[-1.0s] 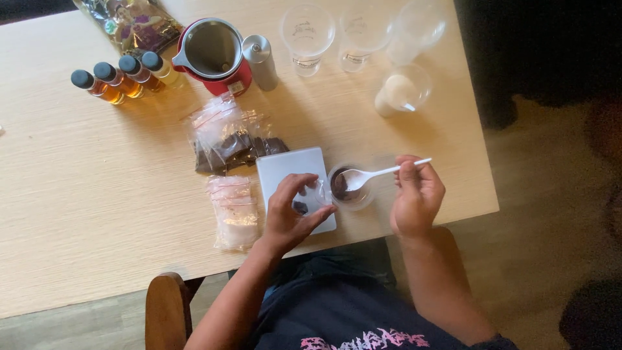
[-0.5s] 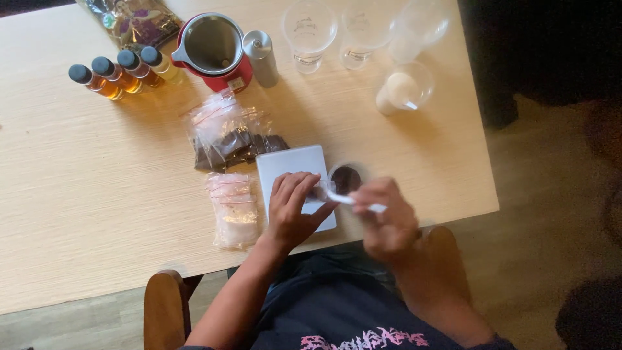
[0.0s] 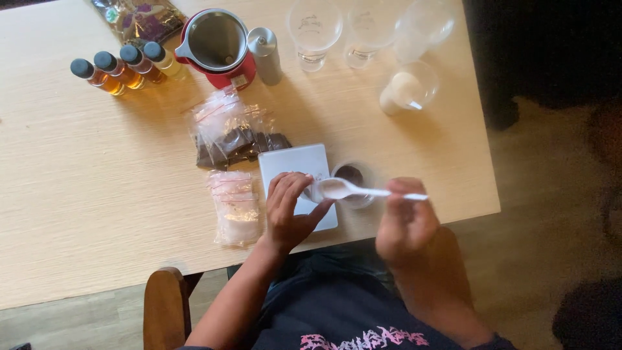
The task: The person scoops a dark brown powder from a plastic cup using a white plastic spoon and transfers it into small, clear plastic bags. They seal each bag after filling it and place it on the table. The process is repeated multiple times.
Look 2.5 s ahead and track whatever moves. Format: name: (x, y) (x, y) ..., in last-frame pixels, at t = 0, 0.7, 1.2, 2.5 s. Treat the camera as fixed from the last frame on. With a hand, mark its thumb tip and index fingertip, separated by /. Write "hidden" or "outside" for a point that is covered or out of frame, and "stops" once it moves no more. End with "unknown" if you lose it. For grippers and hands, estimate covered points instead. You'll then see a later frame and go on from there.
white plastic spoon: (369, 192) (368, 178) (374, 176) (349, 206)
right hand: (396, 196)/(389, 189) (386, 171)/(377, 168) (397, 164)/(387, 165) (366, 218)/(358, 206)

